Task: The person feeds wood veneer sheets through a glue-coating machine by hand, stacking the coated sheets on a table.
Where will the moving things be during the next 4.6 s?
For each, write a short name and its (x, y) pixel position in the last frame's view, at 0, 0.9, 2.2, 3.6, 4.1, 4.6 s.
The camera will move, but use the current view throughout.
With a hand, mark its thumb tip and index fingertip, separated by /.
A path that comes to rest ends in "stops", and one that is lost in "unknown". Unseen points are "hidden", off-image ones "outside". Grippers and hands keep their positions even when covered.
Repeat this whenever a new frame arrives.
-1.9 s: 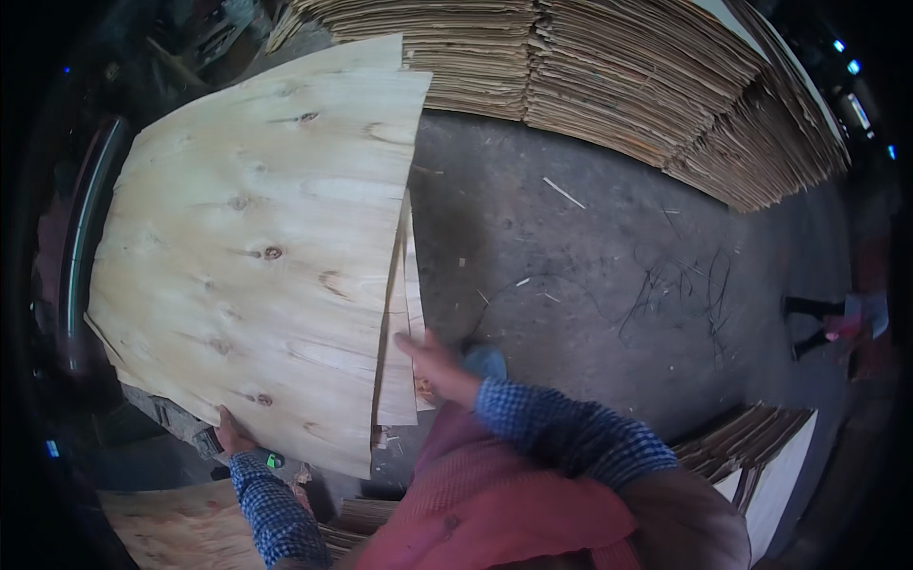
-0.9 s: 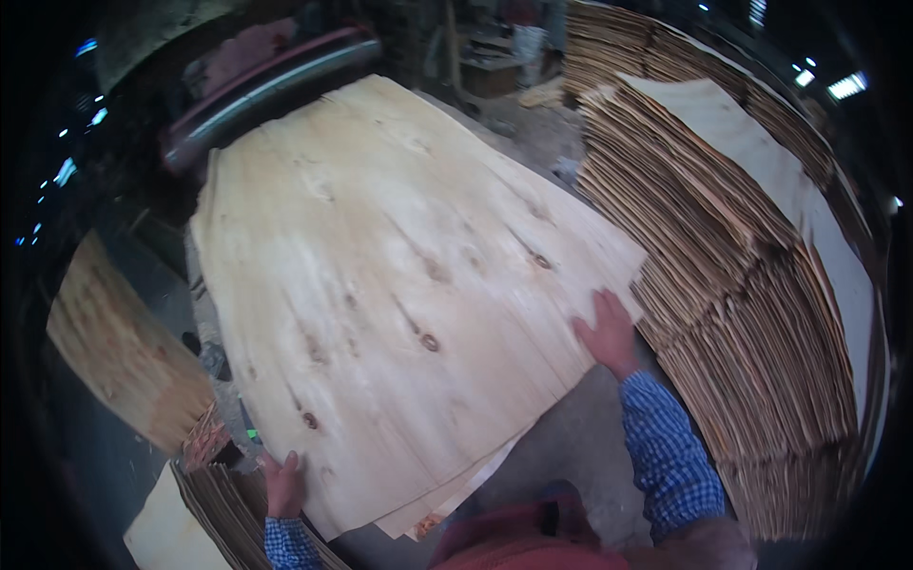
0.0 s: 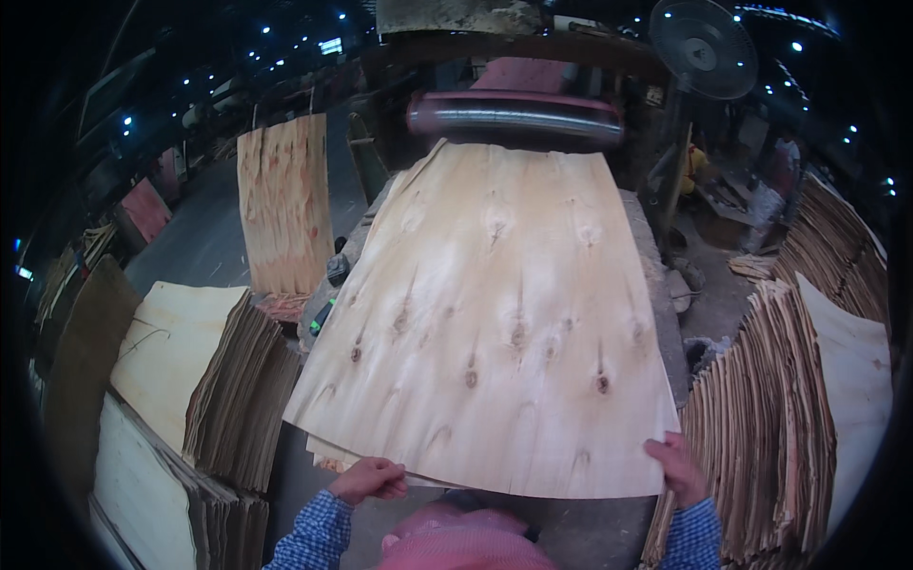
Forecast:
pale veneer sheet with dark knots: (492, 299) (505, 260) hidden hidden hidden hidden
pale veneer sheet with a long split: hidden hidden (544, 279) (592, 212) (533, 179) (535, 147)
pale veneer sheet with dark knots: hidden hidden (633, 286) (633, 286) (633, 286) (534, 280)
left hand: (396, 460)/(400, 470) (339, 279)/(341, 275) (364, 417)/(364, 399) (458, 326)/(459, 316) (500, 227)/(500, 228) (479, 343)/(486, 344)
right hand: (659, 439)/(651, 433) (722, 332)/(714, 323) (580, 313)/(570, 307) (662, 296)/(641, 287) (641, 333)/(648, 320) (672, 426)/(682, 410)

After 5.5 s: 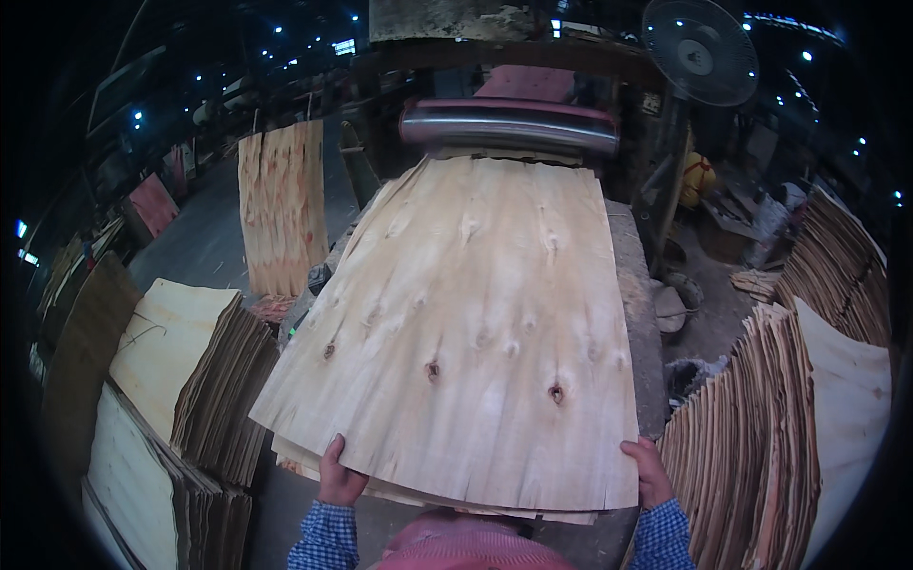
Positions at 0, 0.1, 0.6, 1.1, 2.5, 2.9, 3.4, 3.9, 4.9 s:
pale veneer sheet with dark knots: (471, 306) (471, 304) (466, 279) (486, 200) (507, 156) hidden hidden hidden hidden
whitish veneer sheet with orange streaks: hidden hidden (467, 494) (467, 494) (483, 304) (457, 300) (455, 296) (450, 285) (503, 267)
left hand: (339, 435)/(360, 425) (342, 437)/(363, 428) (383, 429)/(395, 419) (410, 263)/(418, 260) (348, 432)/(370, 427) (386, 445)/(399, 452) (331, 359)/(314, 344) (294, 333)/(296, 338) (378, 294)/(376, 284)
right hand: (623, 446)/(615, 436) (627, 445)/(618, 436) (671, 402)/(661, 393) (626, 398)/(624, 388) (628, 437)/(620, 421) (642, 429)/(635, 416) (634, 465)/(627, 451) (544, 470)/(551, 457) (588, 380)/(587, 376)

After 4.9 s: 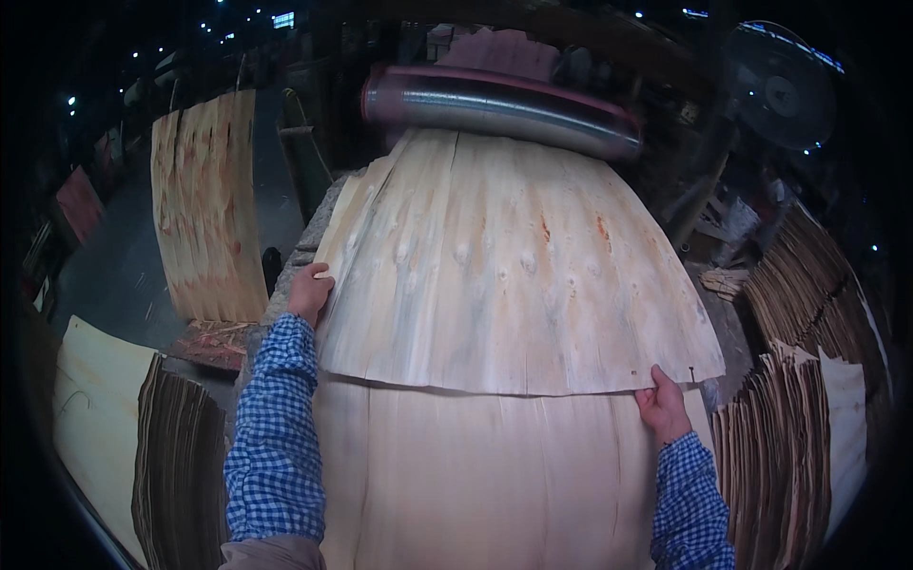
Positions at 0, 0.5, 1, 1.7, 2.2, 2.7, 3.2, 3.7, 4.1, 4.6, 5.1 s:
whitish veneer sheet with orange streaks: (506, 242) (552, 196) (552, 196) hidden hidden hidden hidden hidden hidden hidden hidden
smooth plain veneer sheet: (485, 463) (485, 463) (583, 447) (621, 472) (728, 516) (704, 363) (631, 257) (714, 253) (714, 253) hidden hidden
whitish veneer sheet with notched edge: hidden hidden hidden hidden hidden (595, 569) (595, 569) (634, 463) (688, 525) (728, 493) (573, 276)
left hand: (331, 282)/(326, 270) (336, 428)/(329, 412) outside outside outside (444, 479)/(452, 450) (470, 326)/(475, 332) outside outside outside (424, 385)/(428, 381)
right hand: (656, 364)/(651, 362) (665, 459)/(672, 443) (705, 543)/(712, 530) (744, 530)/(742, 535) (770, 506)/(764, 513) (722, 438)/(720, 431) (691, 548)/(709, 531) (703, 534)/(710, 521) (782, 494)/(765, 491) (753, 508)/(738, 499) (692, 522)/(704, 499)

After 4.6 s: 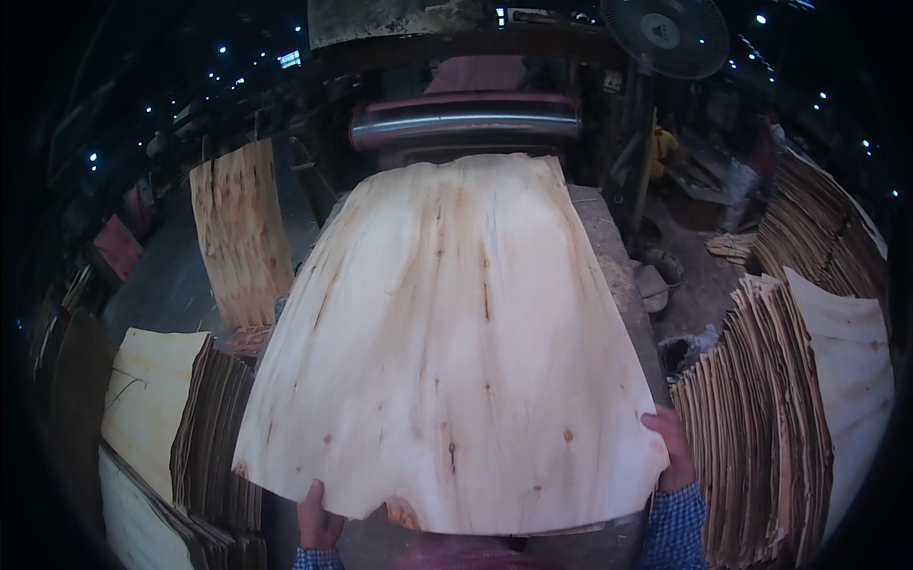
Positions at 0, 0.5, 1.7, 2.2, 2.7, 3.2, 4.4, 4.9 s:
whitish veneer sheet with notched edge: (449, 313) (446, 212) (464, 157) hidden hidden hidden hidden hidden
knotty veneer sheet with split end: hidden (459, 385) (456, 329) (450, 250) (466, 208) (469, 171) hidden hidden
pinkish veneer sheet: hidden hidden hidden (456, 480) (456, 480) (465, 317) (420, 253) (446, 214)
left hand: (315, 479)/(316, 460) (373, 299)/(380, 299) (323, 490)/(351, 478) (327, 397)/(345, 386) (392, 276)/(405, 277) (370, 393)/(383, 394) (345, 392)/(359, 386) (388, 289)/(397, 291)
right hand: (644, 415)/(629, 403) (592, 427)/(607, 405) (625, 394)/(616, 385) (641, 303)/(628, 306) (579, 446)/(595, 426) (589, 451)/(604, 448) (626, 358)/(613, 354) (577, 464)/(592, 438)

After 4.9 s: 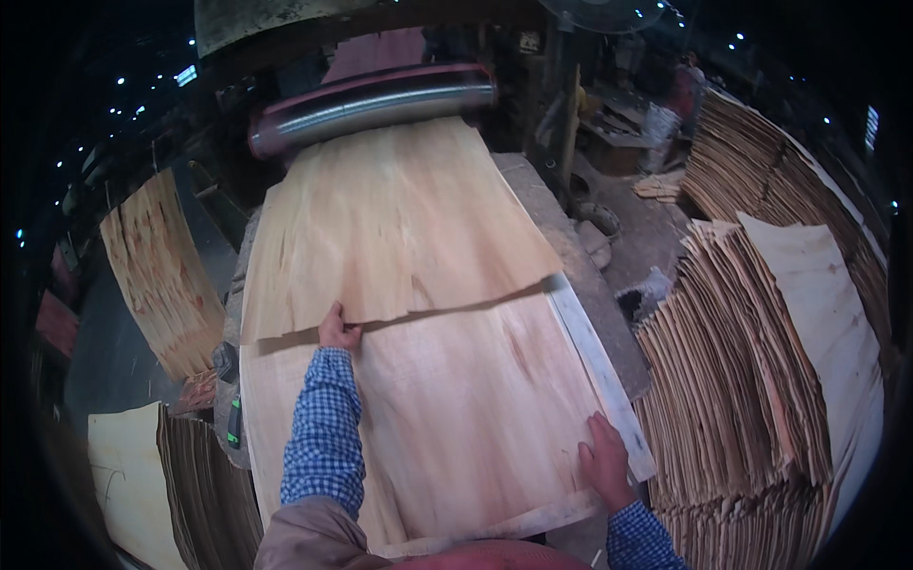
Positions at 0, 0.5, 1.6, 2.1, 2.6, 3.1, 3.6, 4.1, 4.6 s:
pinkish veneer sheet: (385, 214) (392, 175) hidden hidden hidden hidden hidden hidden hidden
pinkish veneer sheet with small cracks: (435, 406) (416, 352) (411, 314) (411, 322) (426, 340) (399, 319) (408, 307) stops
left hand: (334, 305)/(343, 304) (368, 515)/(384, 514) (340, 521)/(347, 502) (346, 483)/(359, 475) (360, 543)/(389, 551) (344, 532)/(368, 506) (346, 503)/(371, 506) (341, 496)/(342, 519) (323, 494)/(342, 502)
right hand: (585, 447)/(593, 420) (588, 440)/(577, 428) (625, 408)/(606, 394) (602, 393)/(591, 390) (608, 429)/(599, 411) (609, 416)/(615, 416) (594, 398)/(605, 394) (583, 435)/(605, 408) (591, 429)/(592, 417)

